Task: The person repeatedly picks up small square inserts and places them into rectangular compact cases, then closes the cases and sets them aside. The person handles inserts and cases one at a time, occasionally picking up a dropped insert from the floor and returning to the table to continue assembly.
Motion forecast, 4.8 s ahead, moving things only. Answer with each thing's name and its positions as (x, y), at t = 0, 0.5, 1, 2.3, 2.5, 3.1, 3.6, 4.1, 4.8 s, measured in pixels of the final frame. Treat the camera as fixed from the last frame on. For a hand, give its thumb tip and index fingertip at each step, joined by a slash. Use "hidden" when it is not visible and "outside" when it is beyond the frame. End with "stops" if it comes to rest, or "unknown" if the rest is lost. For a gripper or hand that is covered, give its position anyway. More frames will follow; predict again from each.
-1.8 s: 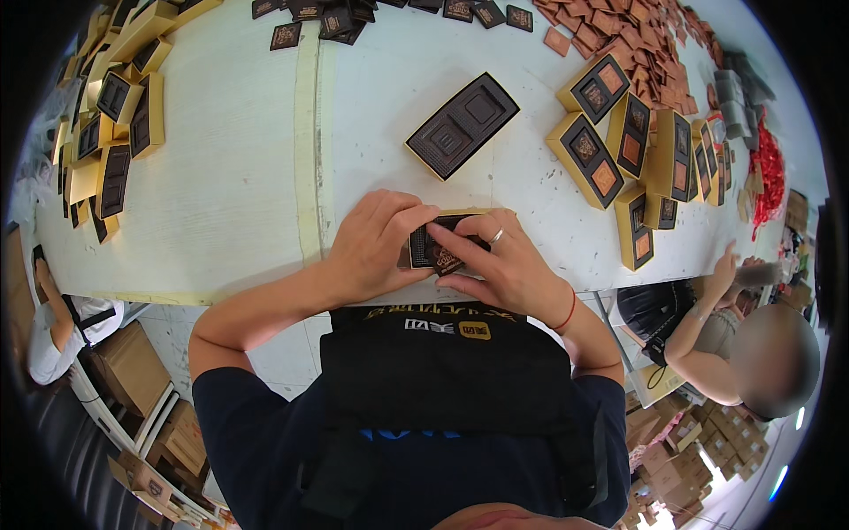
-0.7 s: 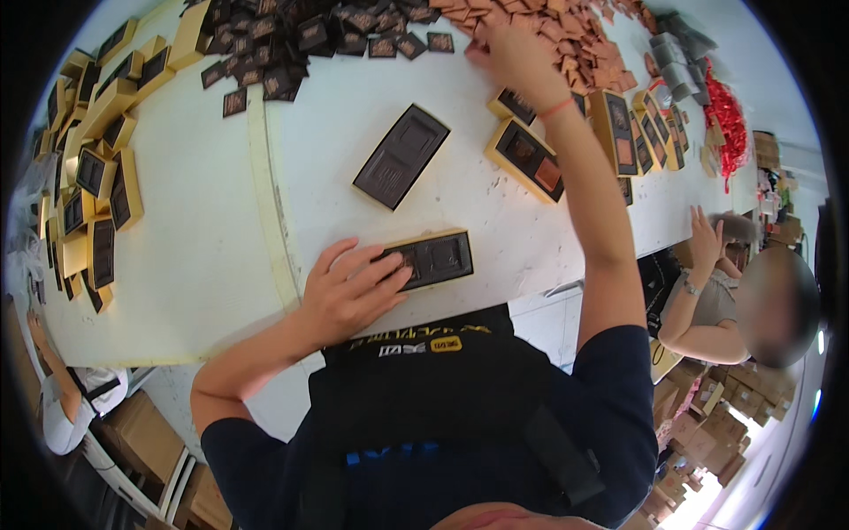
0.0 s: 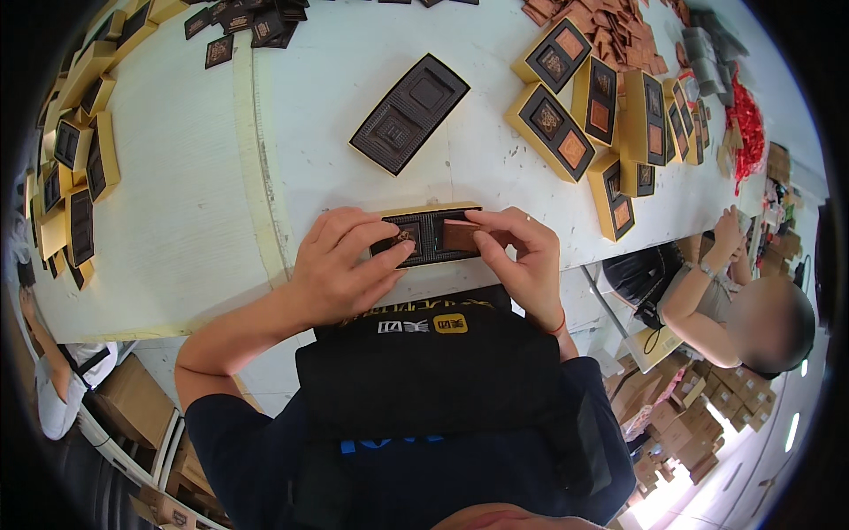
gold case with black tray: (427, 235) (429, 235) (427, 240) (612, 195) (691, 181) (663, 148) stops
gold case with black tray: (410, 114) (410, 114) (410, 114) (379, 105) (395, 86) (362, 33) (339, 39) stops
black square insert with gold emblem: (405, 238) (406, 239) (408, 239) (585, 159) (636, 171) (709, 196) (681, 176) (699, 160) (689, 139)
copper square insert: (460, 235) (491, 234) (453, 244) (614, 220) (691, 202) (681, 172) stops
left hand: (393, 267)/(407, 247) (391, 267)/(410, 248) (392, 267)/(410, 251) (377, 160)/(360, 79) (387, 140)/(368, 57) (418, 123)/(437, 42) (493, 140)/(507, 63) (487, 134)/(495, 62) (489, 131)/(499, 67)
right hand: (480, 235)/(469, 213) (502, 227)/(491, 197) (460, 244)/(444, 221) (580, 219)/(625, 194) (668, 186)/(699, 189) (643, 187)/(667, 183) (669, 172)/(674, 174) (679, 156)/(682, 140) (670, 133)/(675, 125)

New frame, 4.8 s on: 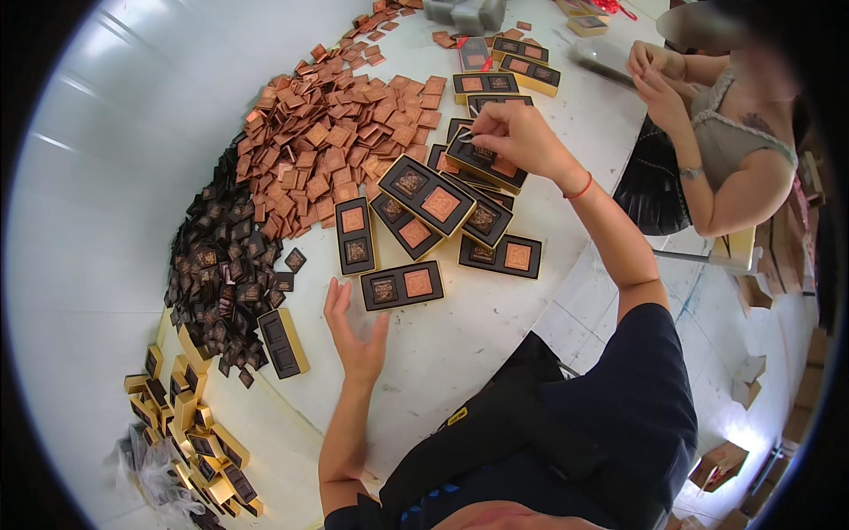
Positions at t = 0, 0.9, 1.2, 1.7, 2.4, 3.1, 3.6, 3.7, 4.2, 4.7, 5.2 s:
gold case with black tray: (487, 160) (475, 166) (477, 162) (476, 168) (469, 138) stops
black square insert with gold emblem: (470, 138) (458, 158) (466, 151) stops
gold case with two inserts: (402, 285) (402, 285) (402, 285) (402, 285) (413, 282) (470, 274) (473, 235) (476, 228) (470, 236) stops
gold case with two inserts: (354, 236) (354, 236) (354, 236) (354, 236) (363, 231) (398, 244) (391, 228) (390, 224) (391, 237) stops
gold case with two inserts: (406, 225) (406, 225) (406, 225) (406, 225) (406, 225) (432, 224) (411, 197) (406, 193) (409, 203) stops
gold case with two inserts: (426, 195) (426, 195) (426, 195) (426, 195) (426, 195) (449, 190) (438, 163) (435, 153) (455, 168) (463, 163) (461, 170)
gold case with two inserts: (480, 216) (480, 216) (480, 216) (480, 216) (480, 216) (501, 194) (496, 172) hidden hidden hidden hidden
gold case with two inserts: (500, 254) (500, 254) (500, 254) (500, 254) (500, 254) (525, 227) (520, 195) (516, 180) (518, 168) (508, 189) (512, 180)
gold case with two inserts: (477, 136) (477, 136) (477, 136) (477, 136) (477, 136) (477, 136) (477, 136) (477, 136) (477, 136) (430, 89) (462, 75)
left hand: (385, 314)/(346, 283) (381, 317)/(346, 285) (382, 315)/(344, 284) (377, 307)/(336, 275) (421, 302)/(377, 245) (474, 313)/(443, 246) (483, 260)/(438, 212) (487, 252)/(441, 205) (454, 223)/(398, 185) (412, 111)/(409, 86) (457, 71)/(442, 59)
right hand: (478, 138)/(474, 125) (490, 175)/(469, 153) (489, 183)/(466, 152) (506, 181)/(483, 148) (500, 280)/(500, 219) (495, 275)/(515, 200) (500, 207)/(503, 154) (500, 196)/(501, 146) (499, 189)/(506, 127) (503, 192)/(483, 166) (521, 168)/(518, 148)

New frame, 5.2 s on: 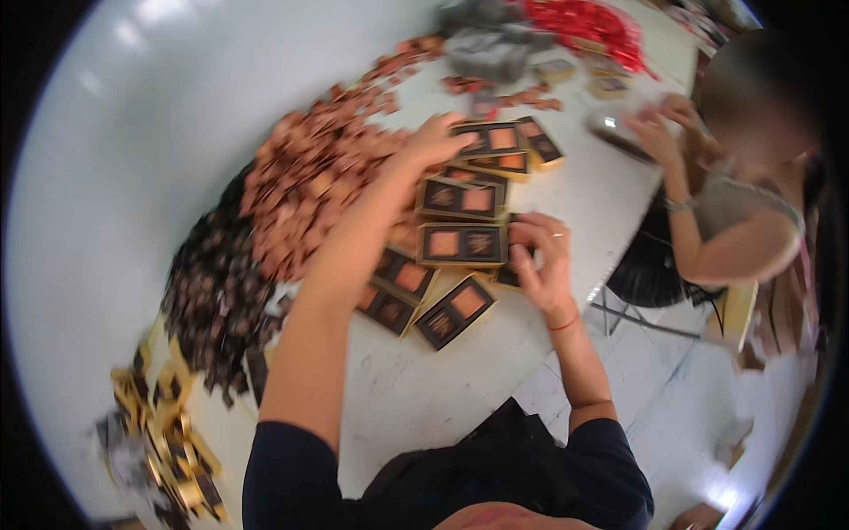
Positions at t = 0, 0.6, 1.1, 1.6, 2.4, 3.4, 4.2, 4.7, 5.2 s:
gold case with black tray: (257, 371) (257, 371) (257, 371) (257, 371) (311, 411) (310, 418) stops
gold case with black tray: hidden (203, 452) (326, 454) (356, 452) stops
black square insert with gold emblem: hidden hidden hidden hidden (253, 338) (302, 429) (315, 421) stops
copper square insert: hidden hidden hidden hidden hidden hidden hidden (346, 239) (324, 404)
left hand: (481, 134)/(469, 118) (217, 452)/(200, 452) (334, 474)/(313, 455) (327, 407)/(297, 392) (326, 427)/(290, 405) (329, 431)/(294, 409) (326, 436)/(314, 428) (326, 436)/(318, 431) (325, 434)/(321, 424)
right hand: (524, 251)/(525, 230) (413, 458)/(381, 435) (277, 387)/(251, 391) (254, 323)/(242, 316) (276, 356)/(265, 339) (325, 422)/(309, 417) (333, 269)/(328, 258) (346, 247)/(345, 228) (316, 400)/(322, 392)

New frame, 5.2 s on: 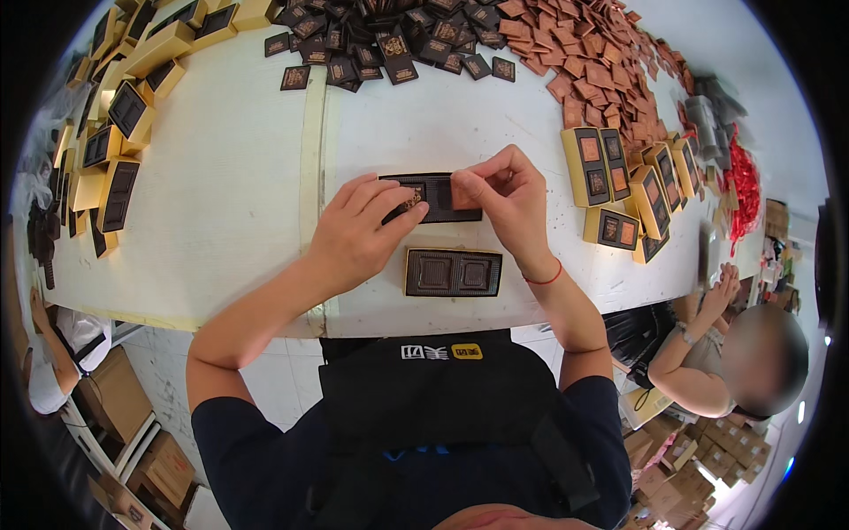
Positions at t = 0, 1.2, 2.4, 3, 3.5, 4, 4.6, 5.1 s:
gold case with black tray: (430, 197) (395, 180) (294, 169) (294, 169) (294, 169) (294, 169) (294, 169) (276, 159)
gold case with black tray: (452, 273) (452, 273) (448, 244) (452, 244) (451, 245) (448, 244) (451, 245) (425, 242)
black square insert with gold emblem: (411, 197) (379, 185) (270, 178) (270, 178) (270, 178) (270, 178) (270, 178) (253, 178)
copper square insert: (464, 191) (418, 177) (310, 160) (310, 160) (310, 160) (310, 160) (310, 160) (284, 143)
black square insert with gold emblem: (503, 69) (503, 69) (427, 243) (436, 242) (432, 243) (433, 242) (439, 243) (375, 294)
copper square insert: hidden hidden hidden hidden (488, 218) (466, 238) (472, 248) (447, 245)
left hand: (397, 221)/(419, 207) (370, 205)/(396, 183) (416, 270)/(430, 201) (420, 263)/(435, 254) (416, 266)/(433, 257) (417, 265)/(432, 258) (416, 266)/(433, 257) (290, 193)/(264, 139)
right hand: (455, 178)/(468, 175) (498, 77)/(499, 58) (466, 265)/(442, 246) (549, 80)/(557, 75) (506, 220)/(495, 203) (491, 254)/(472, 240) (477, 269)/(469, 251) (450, 266)/(445, 249)

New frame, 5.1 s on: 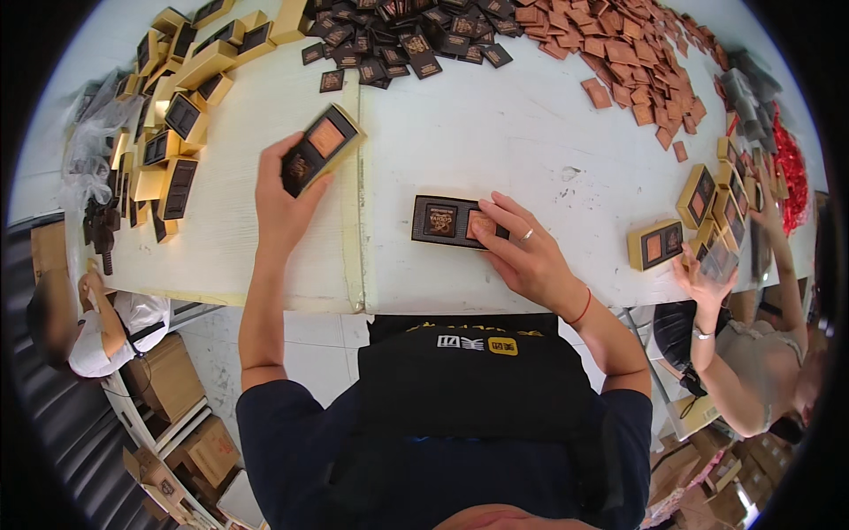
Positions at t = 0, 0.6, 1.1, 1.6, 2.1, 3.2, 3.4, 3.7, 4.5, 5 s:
gold case with black tray: (320, 150) (440, 193) (414, 213) (414, 213) (414, 213) (414, 213) (414, 213) (414, 213) (414, 213) (448, 214)
gold case with black tray: (459, 223) (441, 247) (408, 262) (408, 262) (408, 262) (408, 262) (408, 262) (408, 262) (408, 262) (444, 268)
gold case with black tray: (255, 40) (255, 40) (255, 40) (257, 35) (504, 153) (508, 161) (505, 161) (506, 161) (504, 164) (575, 170)
black square insert with gold emblem: (300, 167) (418, 196) (380, 220) (380, 220) (380, 220) hidden hidden hidden hidden (421, 222)
copper square insert: (326, 136) (375, 172) (422, 207) (422, 207) (422, 207) hidden hidden hidden hidden (456, 212)
black square insert with gold emblem: (442, 220) (442, 220) (442, 220) (442, 220) (442, 220) (442, 220) (442, 220) (442, 220) (442, 220) (414, 278)
copper square insert: (480, 225) (459, 244) (426, 257) (426, 257) (426, 257) (426, 257) (426, 257) (426, 257) (426, 257) (459, 264)
black square insert with gold emblem: hidden hidden (422, 54) (514, 139) (555, 152) (486, 163) (483, 162) (483, 162) (483, 162) (562, 163)
copper square insert: hidden hidden hidden hidden hidden hidden (600, 104) (536, 159) (522, 166) (622, 182)
left hand: (336, 181)/(309, 134) (353, 117)/(338, 77) (268, 79)/(251, 46) (262, 56)/(253, 50) (485, 189)/(501, 138) (463, 189)/(476, 168) (463, 191)/(470, 171) (463, 191)/(470, 172) (460, 199)/(474, 169) (422, 294)/(448, 219)
right hand: (487, 248)/(479, 230) (438, 276)/(412, 201) (415, 96)/(422, 69) (519, 137)/(504, 129) (560, 156)/(555, 138) (599, 98)/(606, 91) (606, 106)/(603, 103) (547, 160)/(546, 151) (522, 164)/(543, 141) (596, 203)/(595, 161)

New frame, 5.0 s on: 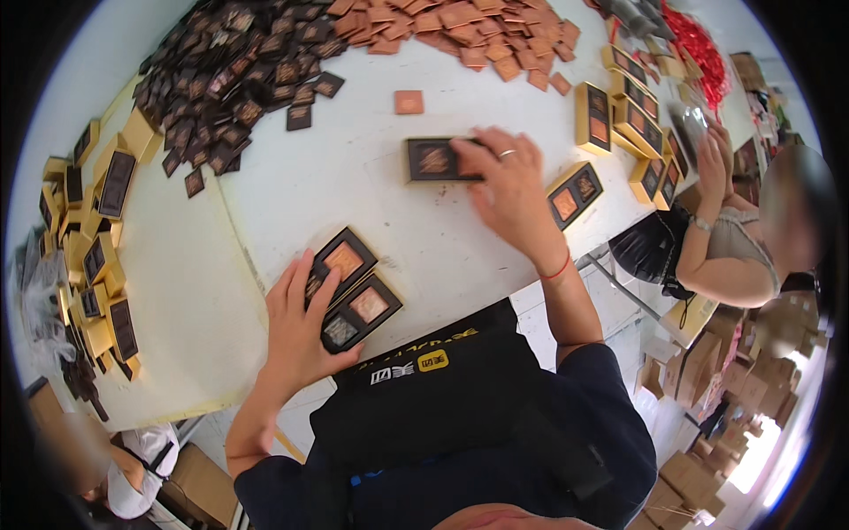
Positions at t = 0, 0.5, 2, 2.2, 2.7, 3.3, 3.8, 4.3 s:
gold case with black tray: (333, 269) (526, 148) (517, 143) stops
gold case with black tray: (357, 314) (523, 193) (525, 186) stops
gold case with black tray: (448, 160) (582, 137) stops
black square insert with gold emblem: (316, 284) hidden (502, 143) stops
copper square insert: (344, 260) (535, 146) stops
black square insert with gold emblem: (340, 330) (501, 198) hidden hidden hidden hidden hidden (506, 204)
copper square insert: (369, 305) (537, 192) (542, 184) stops
black square insert with gold emblem: (431, 160) (577, 132) stops
copper square insert: (505, 151) (602, 134) stops
heap of copper square inserts: (458, 26) (458, 26) outside outside outside outside (335, 12) outside
left hand: (354, 340)/(340, 268) (505, 221)/(520, 143) (427, 58)/(422, 32) (451, 68)/(447, 37) (443, 70)/(435, 37) (467, 79)/(454, 41) (373, 88)/(371, 41) (394, 150)/(402, 93)
right hand: (485, 183)/(464, 143) (579, 185)/(608, 165) outside outside outside outside outside (487, 4)/outside

